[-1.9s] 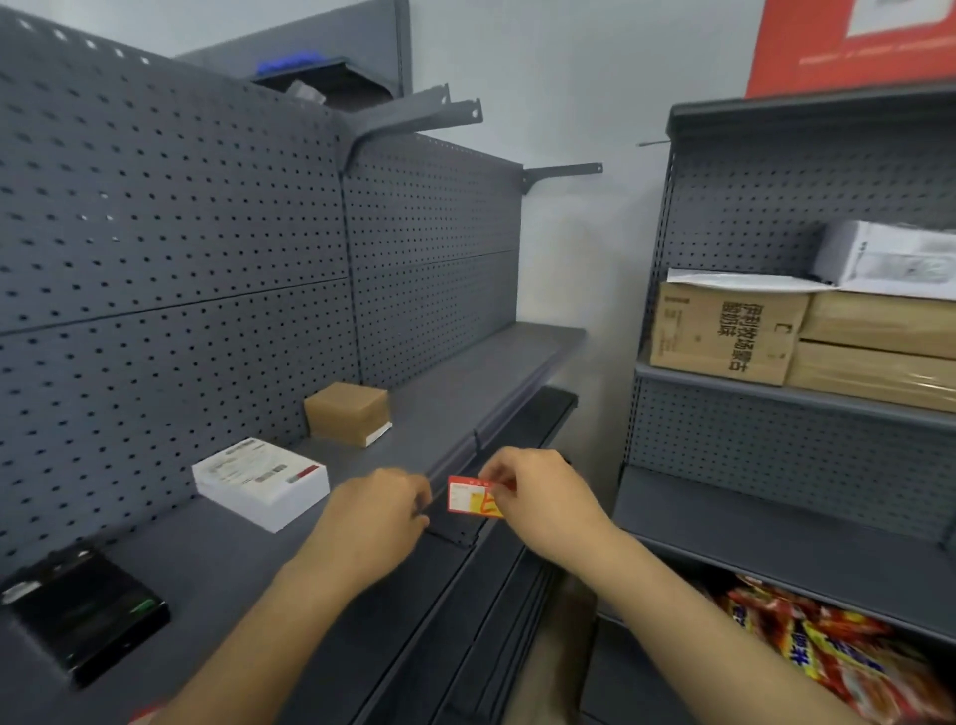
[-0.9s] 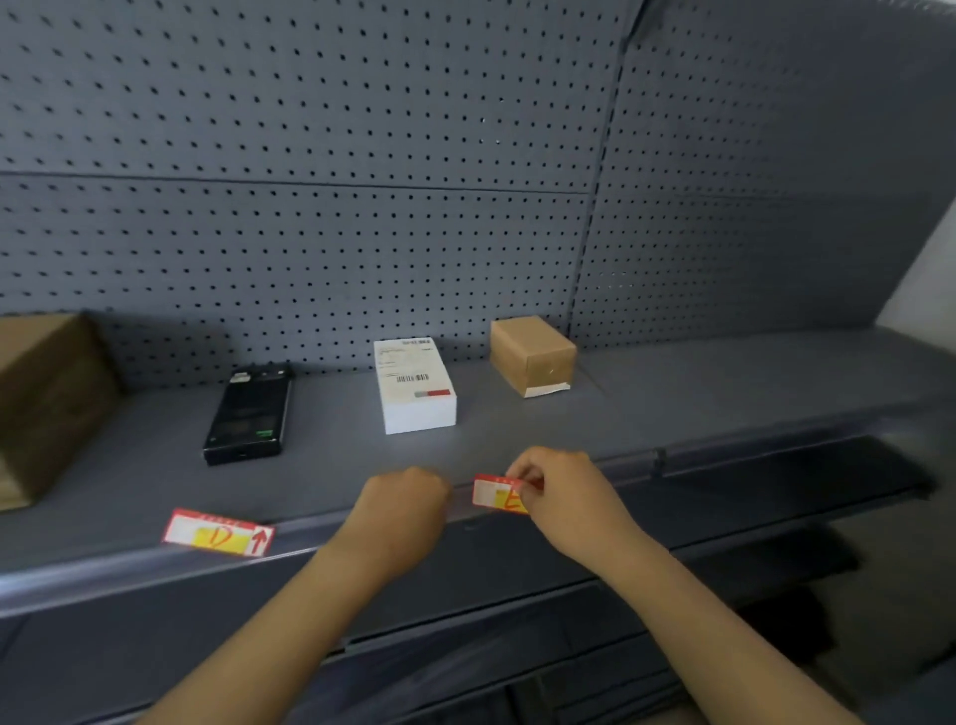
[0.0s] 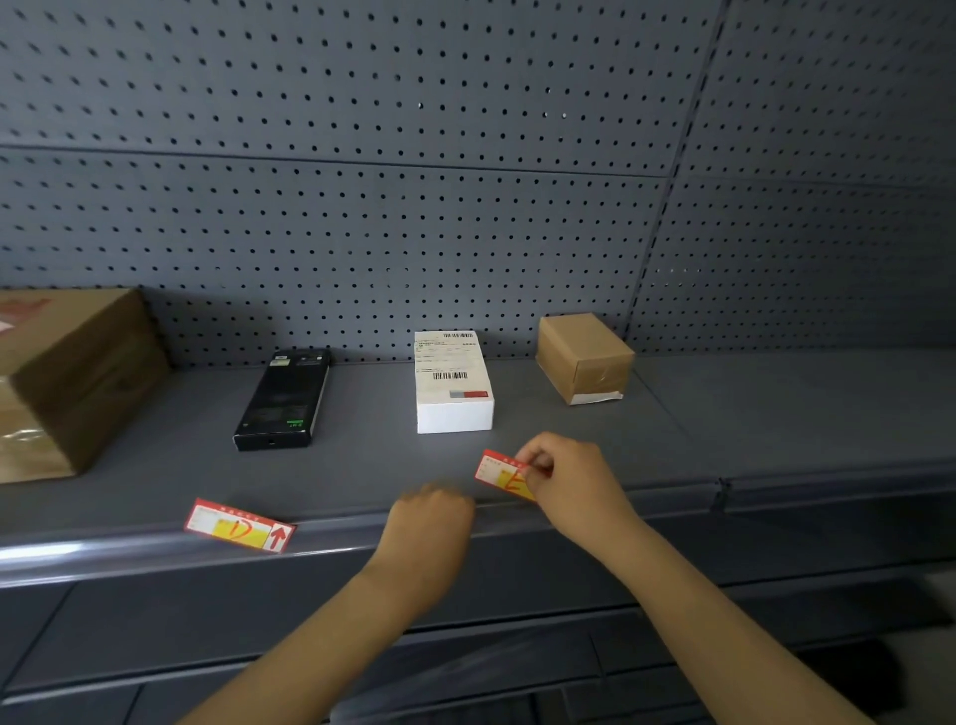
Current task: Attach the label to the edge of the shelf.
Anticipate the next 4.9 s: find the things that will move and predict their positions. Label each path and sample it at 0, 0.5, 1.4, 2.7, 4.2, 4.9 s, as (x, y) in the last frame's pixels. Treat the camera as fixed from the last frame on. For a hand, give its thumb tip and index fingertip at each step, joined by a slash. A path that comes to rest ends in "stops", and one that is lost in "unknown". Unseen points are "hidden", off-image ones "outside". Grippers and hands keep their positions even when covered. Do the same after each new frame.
red and yellow label E: (508, 475) (484, 474) hidden hidden (475, 498) (475, 498)
red and yellow label F: hidden outside outside outside (14, 337) (530, 500)
left hand: (441, 516)/(456, 508) (455, 515)/(469, 491) (362, 495)/(378, 458) outside outside (412, 480)/(421, 478)
right hand: (528, 465)/(518, 465) (498, 468)/(503, 466) (429, 461)/(422, 442) outside outside (525, 515)/(516, 501)

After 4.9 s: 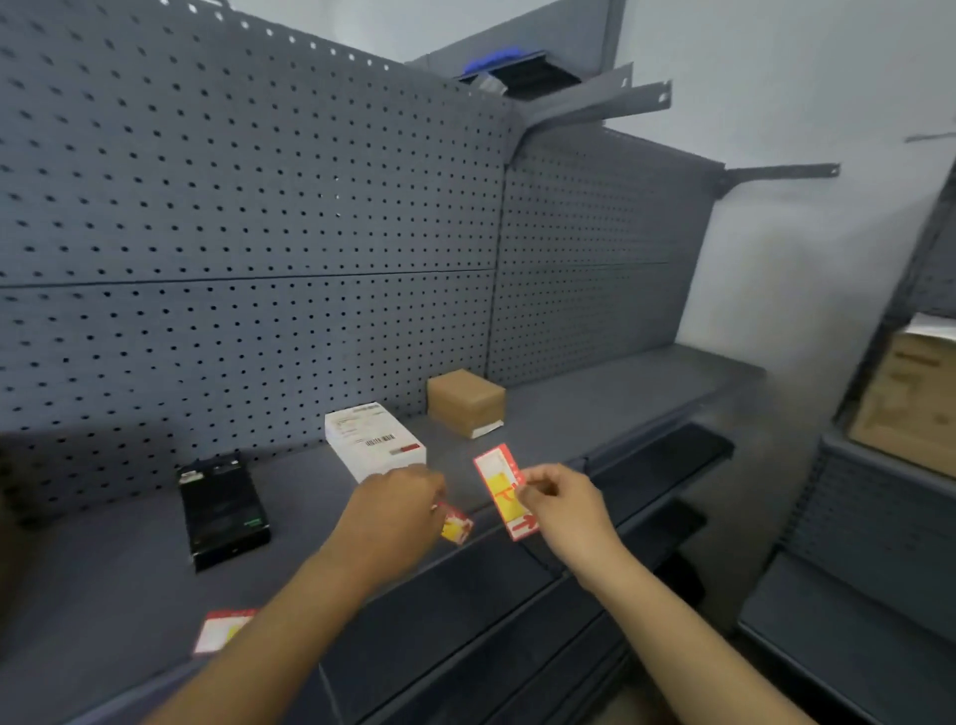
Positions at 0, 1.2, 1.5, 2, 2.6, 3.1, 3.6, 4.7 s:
red and yellow label F: (506, 490) (558, 451) (565, 453) (557, 451) (544, 473) (543, 478) (548, 478) (536, 496)
left hand: (446, 493)/(443, 495) (543, 466)/(543, 459) (554, 481)/(549, 475) (543, 476)/(540, 474) (543, 490)/(543, 483) (548, 489)/(548, 484) (540, 463)/(536, 441) (534, 490)/(532, 483)
right hand: (522, 487)/(512, 483) (570, 442)/(561, 442) (578, 444)/(570, 445) (570, 443)/(564, 442) (556, 458)/(548, 457) (556, 465)/(545, 462) (572, 461)/(567, 455) (574, 475)/(560, 478)

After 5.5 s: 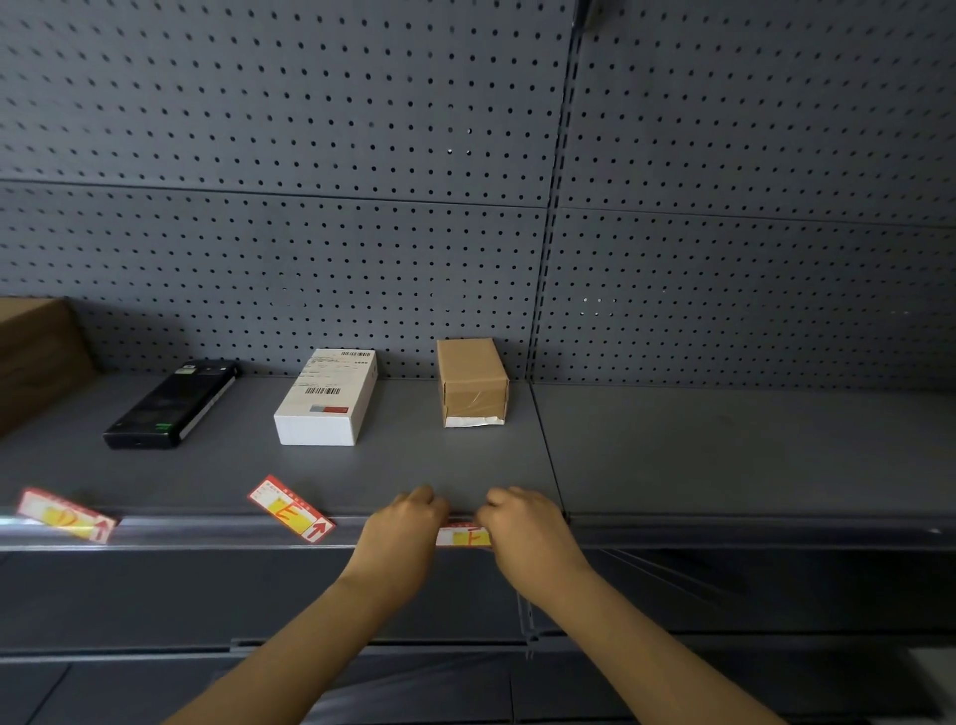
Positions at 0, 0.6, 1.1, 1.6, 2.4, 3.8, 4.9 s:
red and yellow label E: (290, 508) (290, 508) (247, 523) (258, 534) (264, 536) (284, 536) (284, 536)
red and yellow label D: (66, 514) (66, 514) (66, 514) (66, 514) (66, 514) (51, 530) (57, 537)
left hand: (431, 529)/(447, 509) (286, 549)/(313, 496) (251, 498)/(274, 495) (242, 510)/(270, 507) (237, 518)/(269, 504) (14, 508)/(20, 513) (6, 523)/(41, 513)
right hand: (517, 571)/(499, 558) (357, 513)/(343, 500) (298, 516)/(301, 507) (323, 542)/(310, 537) (301, 524)/(300, 516) (69, 517)/(71, 515) (89, 518)/(86, 516)

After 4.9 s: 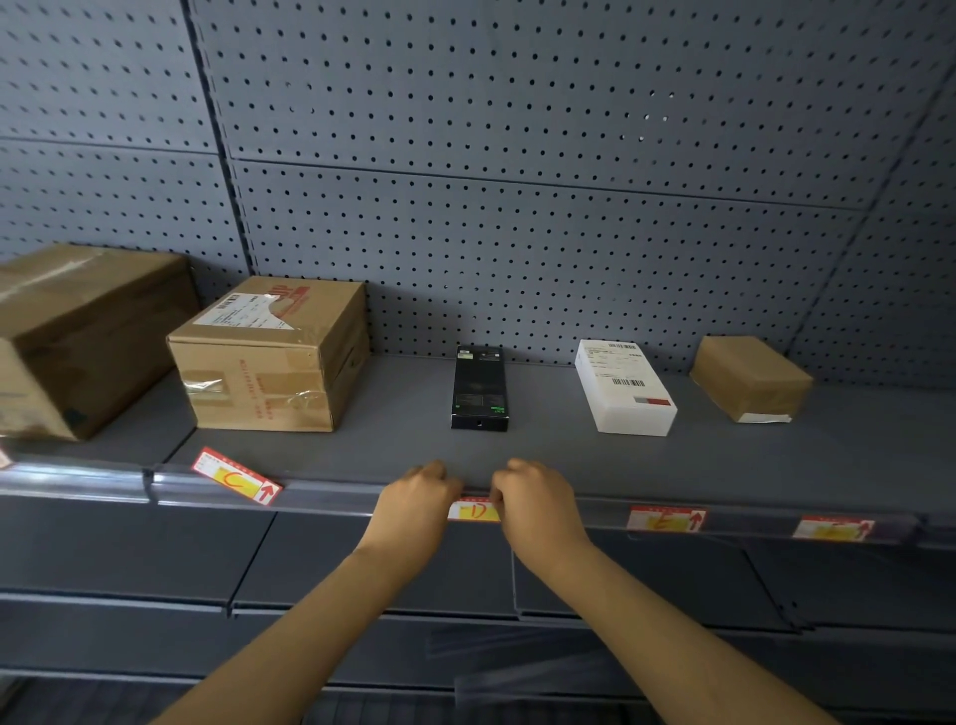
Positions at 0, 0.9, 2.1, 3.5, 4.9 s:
red and yellow label C: (236, 475) (275, 486) (256, 497) (277, 498) (277, 498)
left hand: (437, 494)/(451, 486) (206, 498)/(238, 478) (166, 481)/(199, 475) outside outside
right hand: (507, 494)/(495, 491) (336, 475)/(317, 473) (260, 486)/(248, 480) outside outside

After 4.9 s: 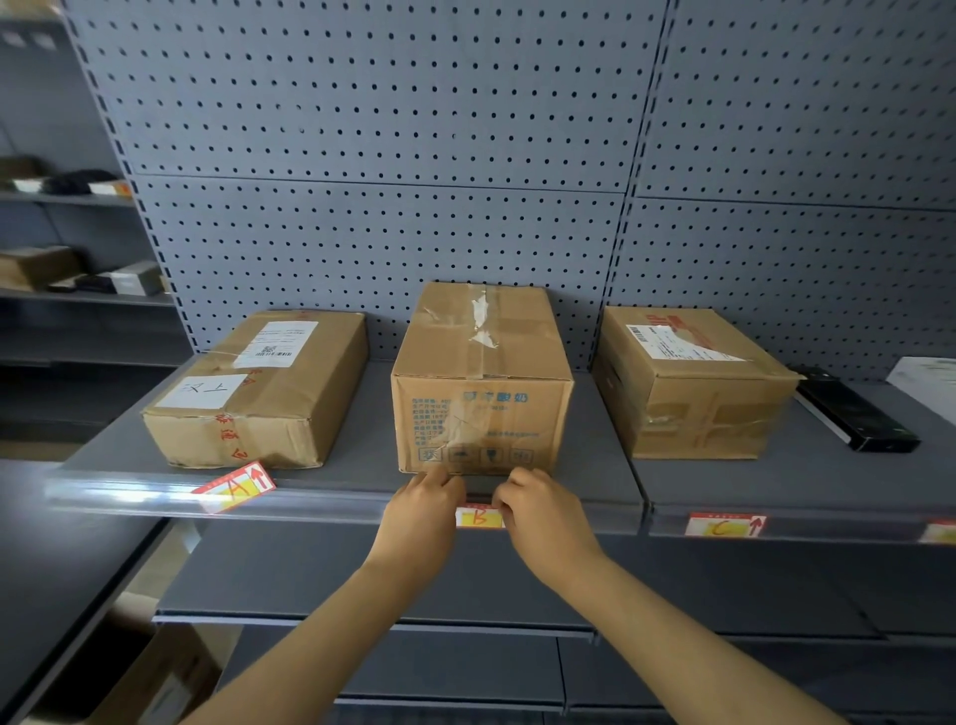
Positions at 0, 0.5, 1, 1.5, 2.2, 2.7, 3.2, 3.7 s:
red and yellow label A: (233, 487) (233, 487) (240, 480) (254, 490) (247, 502) stops
left hand: (439, 508)/(455, 500) (427, 546)/(447, 526) (249, 528)/(271, 505) (172, 486)/(194, 467) (171, 478)/(191, 470) (181, 484)/(198, 469) (176, 485)/(198, 469) (164, 492)/(194, 476)
right hand: (512, 502)/(496, 501) (509, 496)/(488, 491) (325, 477)/(312, 476) (251, 468)/(242, 457) (246, 485)/(240, 486) (245, 489)/(243, 477) (249, 491)/(241, 477) (243, 505)/(235, 484)

